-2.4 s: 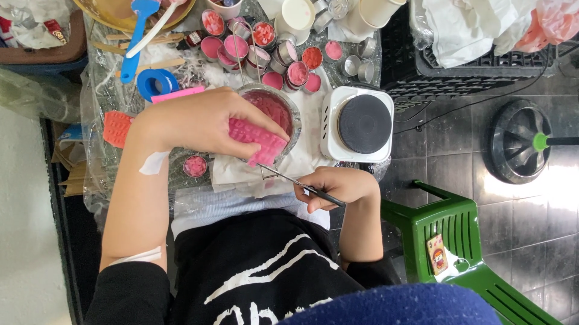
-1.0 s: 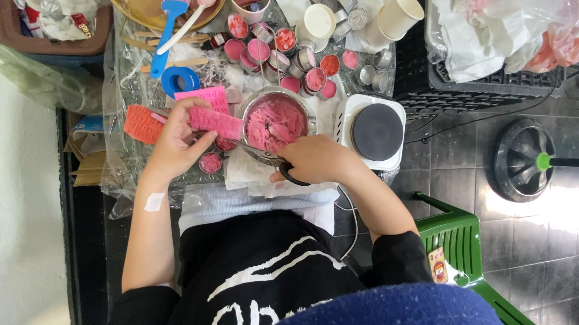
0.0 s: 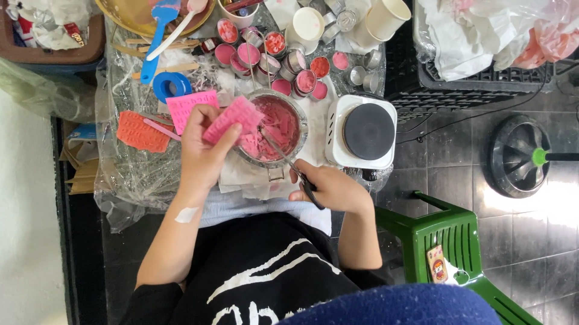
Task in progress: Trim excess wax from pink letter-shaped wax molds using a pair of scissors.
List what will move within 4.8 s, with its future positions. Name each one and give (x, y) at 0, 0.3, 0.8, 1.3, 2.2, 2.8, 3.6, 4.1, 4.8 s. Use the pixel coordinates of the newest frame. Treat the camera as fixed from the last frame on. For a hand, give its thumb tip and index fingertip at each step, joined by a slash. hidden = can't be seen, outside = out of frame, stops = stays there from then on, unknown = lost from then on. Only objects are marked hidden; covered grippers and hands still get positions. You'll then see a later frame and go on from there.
pink wax letter slab: (233, 121) (254, 123) (269, 130) (278, 137) (265, 137) (255, 130) stops
black-handled scissors: (295, 169) (301, 176) (296, 173) (297, 170) (298, 172) (303, 170) (294, 175) (297, 175) (301, 181)
left hand: (237, 127)/(217, 119) (250, 122)/(249, 116) (270, 135)/(261, 118) (280, 145)/(270, 125) (267, 145)/(263, 124) (261, 138)/(257, 110) (258, 135)/(259, 114) stops
right hand: (289, 199)/(295, 178) (285, 201)/(292, 182) (300, 202)/(279, 191) (298, 198)/(286, 190) (302, 199)/(294, 193) (297, 195)/(289, 186) (282, 200)/(292, 189) (290, 199)/(300, 194) (299, 209)/(306, 201)

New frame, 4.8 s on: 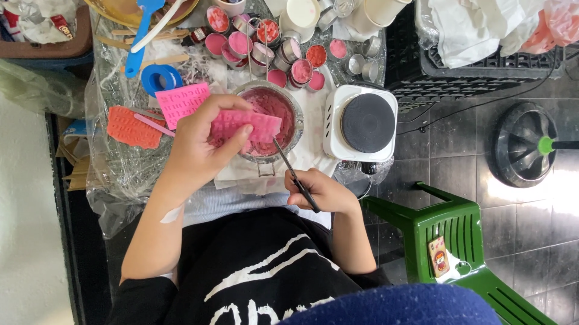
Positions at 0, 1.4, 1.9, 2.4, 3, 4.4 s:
pink wax letter slab: (246, 125) (259, 104) (249, 117) (252, 123) (239, 122) (224, 139)
black-handled scissors: (294, 174) (296, 169) (295, 168) (294, 166) (291, 165) (303, 126)
left hand: (249, 130)/(245, 109) (266, 113)/(256, 87) (253, 124)/(241, 118) (256, 129)/(244, 125) (264, 129)/(245, 123) (233, 126)/(222, 104)
right hand: (292, 203)/(300, 195) (294, 198)/(300, 188) (281, 197)/(294, 179) (280, 189)/(295, 177) (276, 186)/(293, 174) (278, 138)/(279, 139)

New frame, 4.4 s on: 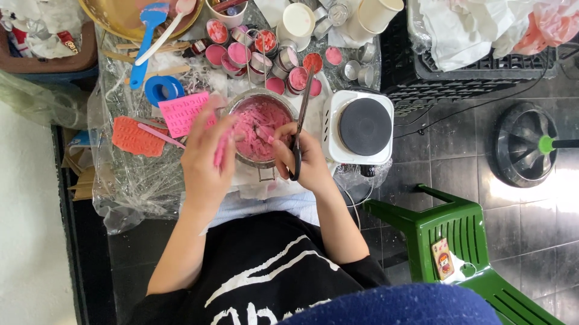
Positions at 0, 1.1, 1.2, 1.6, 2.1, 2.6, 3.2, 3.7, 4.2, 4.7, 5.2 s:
pink wax letter slab: (222, 144) (243, 145) (243, 145) (241, 141) (240, 137) (248, 136) (256, 135) (254, 143) (243, 130) stops
black-handled scissors: (299, 131) (274, 167) (274, 166) (271, 165) (272, 165) (286, 138) (305, 127) (302, 128) (292, 156) (279, 168) (277, 168)
left hand: (230, 132)/(219, 111) (261, 149)/(262, 143) (260, 146)/(261, 143) (258, 143)/(255, 144) (257, 141)/(254, 143) (252, 158)/(256, 155) (197, 156)/(192, 147) (249, 154)/(232, 117) (245, 137)/(243, 125) (247, 140)/(243, 130) (246, 142)/(237, 128)
right hand: (275, 143)/(275, 143) (259, 200)/(265, 176) (259, 201)/(261, 174) (255, 196)/(267, 176) (256, 193)/(270, 175) (262, 153)/(260, 138) (281, 135)/(284, 133) (279, 137)/(282, 141) (289, 180)/(269, 164) (277, 194)/(259, 179) (269, 196)/(266, 180)

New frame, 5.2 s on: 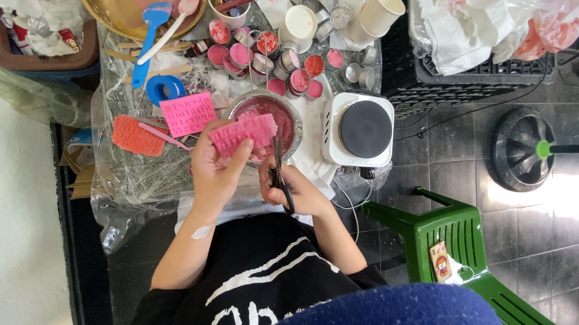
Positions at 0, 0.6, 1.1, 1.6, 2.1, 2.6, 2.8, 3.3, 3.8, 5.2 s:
pink wax letter slab: (243, 135) (237, 126) (235, 127) (235, 124) (238, 122) (239, 120) (246, 129) (261, 115) (270, 118) (254, 113)
black-handled scissors: (279, 169) (275, 173) (277, 170) (271, 173) (271, 172) (281, 180) (285, 182) (294, 171) (297, 171) (292, 165)
left hand: (248, 142)/(239, 128) (235, 137)/(232, 122) (214, 139)/(231, 128) (215, 137)/(228, 124) (228, 137)/(232, 122) (227, 124)/(220, 95) (237, 130)/(236, 101) (257, 117)/(259, 82) (268, 119)/(278, 85) (255, 132)/(247, 122)
right hand: (271, 197)/(267, 181) (265, 198)/(273, 190) (269, 197)/(277, 192) (263, 200)/(275, 193) (260, 195)/(275, 191) (278, 209)/(285, 196) (284, 211)/(289, 201) (290, 198)/(303, 188) (297, 197)/(306, 191) (275, 187)/(294, 176)

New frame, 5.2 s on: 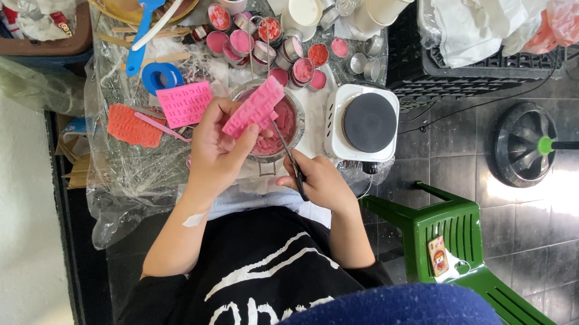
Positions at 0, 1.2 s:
pink wax letter slab: (254, 107) (245, 132)
black-handled scissors: (293, 162) (301, 125)
left hand: (255, 127)/(247, 117) (263, 141)/(250, 124)
right hand: (275, 184)/(295, 172) (274, 139)/(271, 133)

